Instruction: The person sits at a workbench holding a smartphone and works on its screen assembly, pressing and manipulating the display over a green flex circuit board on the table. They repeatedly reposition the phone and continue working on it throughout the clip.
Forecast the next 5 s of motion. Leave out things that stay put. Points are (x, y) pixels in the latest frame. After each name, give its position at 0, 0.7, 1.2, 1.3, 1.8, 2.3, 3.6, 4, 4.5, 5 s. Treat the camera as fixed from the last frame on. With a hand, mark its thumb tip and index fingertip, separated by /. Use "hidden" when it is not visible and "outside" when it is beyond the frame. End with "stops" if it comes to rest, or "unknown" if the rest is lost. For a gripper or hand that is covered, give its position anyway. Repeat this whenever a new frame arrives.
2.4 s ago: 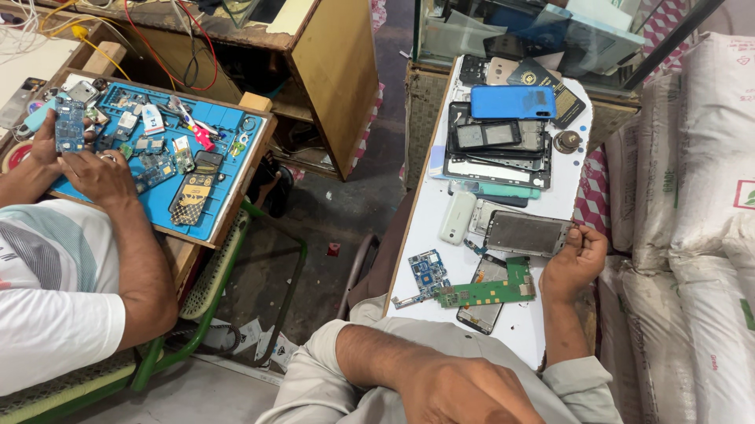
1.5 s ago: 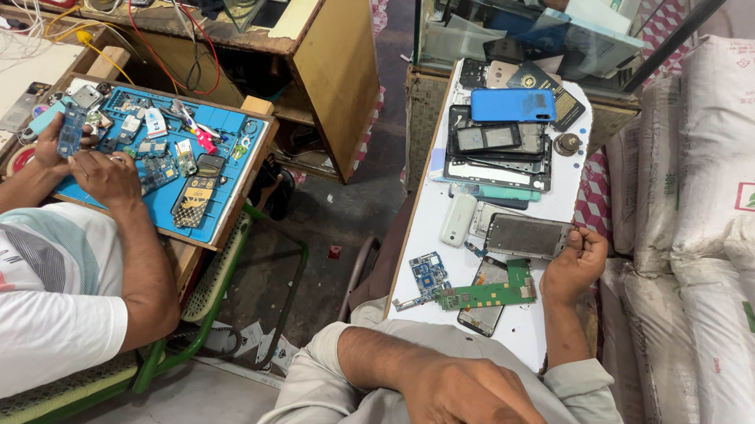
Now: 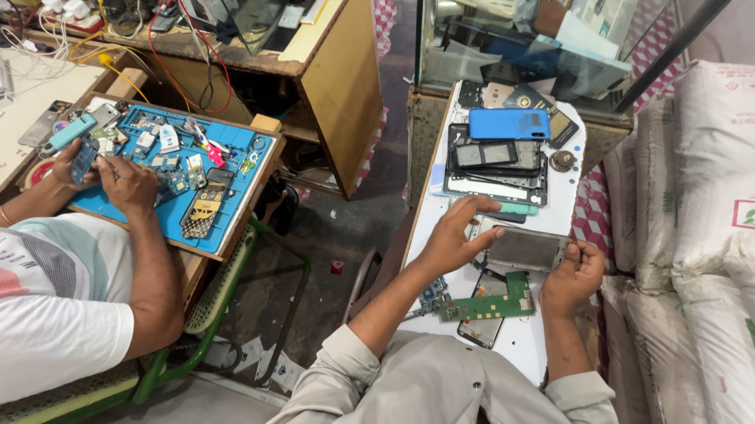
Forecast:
dark smartphone screen assembly: (524, 249) (525, 254) (525, 251) (524, 250) (520, 246) (520, 240) stops
left hand: (502, 232)/(498, 207) (517, 244)/(529, 231) (513, 239)/(526, 234) (512, 237)/(526, 233) (505, 230)/(521, 228) (503, 225)/(519, 222) (505, 228)/(519, 220) (504, 226)/(518, 220) (500, 219)/(513, 216) (503, 224)/(515, 218)
right hand: (572, 241)/(576, 241) (567, 243)/(571, 242) (569, 240)/(572, 237) (568, 242)/(570, 240) (565, 243)/(569, 241) (569, 240)/(573, 240) (567, 241)/(571, 240) (567, 240)/(570, 239) (568, 240)/(572, 240) (559, 241)/(561, 238)

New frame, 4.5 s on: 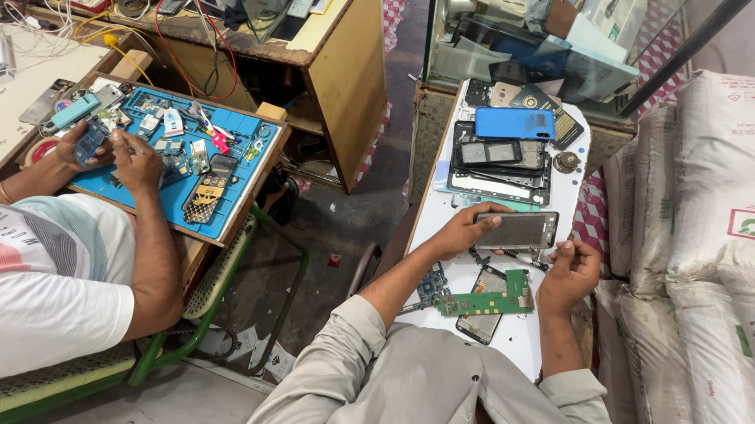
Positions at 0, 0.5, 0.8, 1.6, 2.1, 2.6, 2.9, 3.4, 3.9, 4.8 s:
left hand: (501, 217)/(513, 215) (503, 223)/(515, 217) (508, 231)/(518, 222) stops
right hand: (567, 241)/(570, 241) (557, 242)/(560, 239) (539, 243)/(544, 238) (533, 243)/(537, 237) (532, 245)/(537, 240) (533, 242)/(538, 242) (533, 242)/(536, 244) (542, 243)/(547, 240) (535, 241)/(539, 241) (535, 242)/(539, 238)

